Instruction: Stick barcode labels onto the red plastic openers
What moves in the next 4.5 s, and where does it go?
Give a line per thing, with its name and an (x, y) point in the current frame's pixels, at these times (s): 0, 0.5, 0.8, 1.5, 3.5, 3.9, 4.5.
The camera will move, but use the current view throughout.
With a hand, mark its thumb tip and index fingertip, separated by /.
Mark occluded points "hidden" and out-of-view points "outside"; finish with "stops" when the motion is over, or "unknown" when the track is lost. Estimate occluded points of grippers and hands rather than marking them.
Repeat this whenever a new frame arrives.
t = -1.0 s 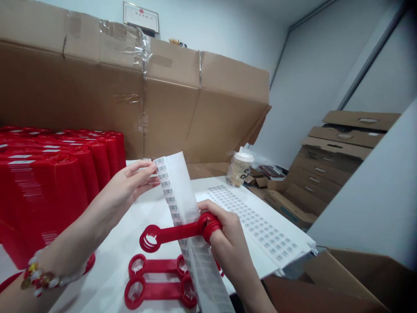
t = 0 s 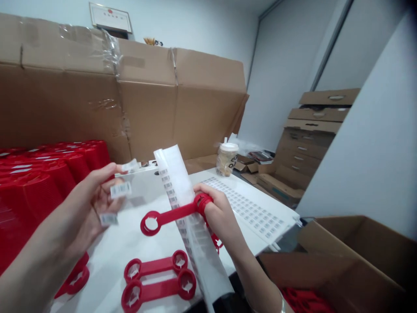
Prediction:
bunch of red plastic openers: (179, 213) (197, 209) (198, 209) (198, 209) (186, 204) (190, 207) (199, 203)
folded barcode label sheet: (188, 222) (197, 217) (197, 217) (198, 216) (188, 212) (190, 209) (190, 207)
small barcode label: (130, 165) (184, 211) (185, 211) (184, 209) (181, 206) (189, 208) (214, 231)
small barcode label: (121, 190) (180, 248) (180, 248) (179, 242) (172, 196) (171, 195) hidden
left hand: (128, 169)/(129, 183) (188, 215)/(178, 225) (186, 212)/(176, 220) (186, 209)/(173, 218) (160, 195)/(156, 206) (162, 200)/(165, 204) (153, 180)/(154, 184)
right hand: (200, 204)/(190, 202) (212, 203)/(204, 200) (213, 206)/(206, 201) (212, 206)/(208, 204) (203, 197)/(198, 190) (204, 196)/(198, 184) (208, 198)/(203, 192)

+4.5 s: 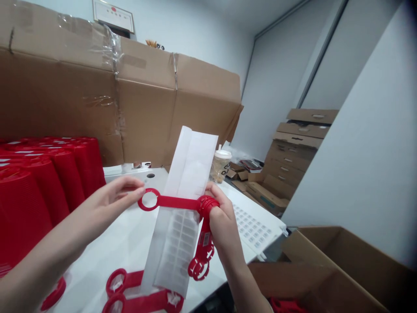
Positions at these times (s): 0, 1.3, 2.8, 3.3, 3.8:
bunch of red plastic openers: (192, 209) (185, 217) (199, 204) (212, 194) (215, 199)
folded barcode label sheet: (182, 213) (172, 221) (172, 219) (191, 187) (178, 195)
small barcode label: (206, 239) (199, 254) (202, 238) (205, 226) hidden
small barcode label: hidden (168, 215) (183, 195) (205, 182) (210, 190)
left hand: (146, 183)/(147, 188) (171, 213)/(156, 200) (162, 207)/(149, 185) (187, 252)/(185, 240) (185, 261)/(185, 262)
right hand: (201, 204)/(197, 198) (191, 214)/(191, 209) (199, 200)/(199, 178) (213, 201)/(218, 193) (216, 195)/(223, 199)

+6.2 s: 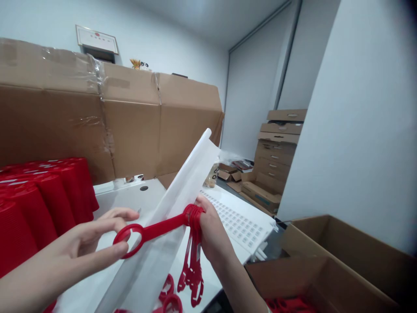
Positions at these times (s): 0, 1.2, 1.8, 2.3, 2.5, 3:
bunch of red plastic openers: (176, 224) (172, 235) (169, 221) (170, 226) (172, 222) (159, 244)
folded barcode label sheet: (166, 222) (162, 226) (168, 232) (171, 230) (176, 228) (160, 234)
small barcode label: hidden hidden hidden (161, 182) (165, 179) (143, 199)
left hand: (134, 237)/(138, 234) (162, 230)/(169, 219) (169, 228)/(159, 214) unknown
right hand: (185, 215)/(179, 193) (176, 221)/(165, 197) (181, 213)/(171, 197) (186, 220)/(171, 207) (191, 215)/(177, 204) (181, 234)/(164, 225)

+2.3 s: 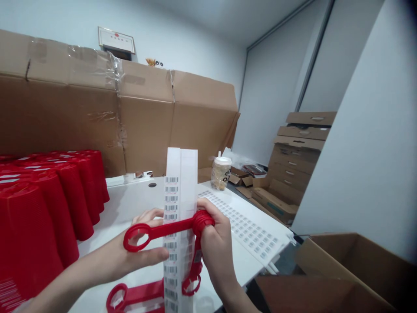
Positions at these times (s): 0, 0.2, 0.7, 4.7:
bunch of red plastic openers: (179, 226) (182, 221) (167, 243) (190, 219)
folded barcode label sheet: (180, 230) (185, 228) (170, 233) (189, 233)
small barcode label: (172, 180) (176, 177) (154, 195) (182, 219)
right hand: (197, 221)/(182, 206) (202, 217)/(188, 203) (191, 236)/(174, 224) (195, 214)/(186, 192)

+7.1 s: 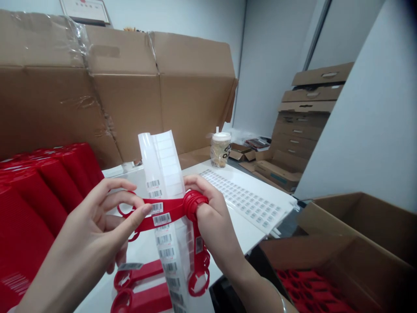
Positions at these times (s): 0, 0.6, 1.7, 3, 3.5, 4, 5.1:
bunch of red plastic openers: (173, 211) (170, 214) (170, 214) (172, 209) (166, 218) (190, 183) (215, 220)
folded barcode label sheet: (171, 226) (169, 230) (169, 230) (172, 224) (163, 223) (188, 208) (137, 210)
small barcode label: (162, 219) (159, 223) (159, 223) (160, 217) (152, 227) (189, 186) hidden
small barcode label: (155, 208) (158, 209) (157, 209) (160, 203) (151, 212) (188, 178) hidden
left hand: (150, 199)/(134, 191) (158, 204)/(137, 190) (159, 199)/(139, 190) (153, 198)/(125, 186) (159, 207)/(136, 193) unknown
right hand: (189, 203)/(176, 190) (185, 206)/(171, 191) (183, 206)/(171, 193) (184, 202)/(169, 185) (182, 215)/(166, 198) (200, 179)/(195, 165) (226, 210)/(221, 210)

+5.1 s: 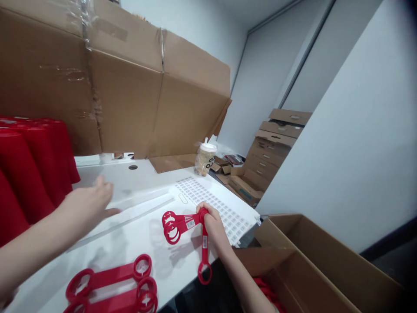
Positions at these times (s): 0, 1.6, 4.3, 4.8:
bunch of red plastic openers: (191, 223) (142, 217) outside outside
left hand: (126, 203)/(115, 196) (127, 227)/(125, 220) unknown
right hand: (203, 216)/(198, 215) (152, 214)/(148, 216) unknown

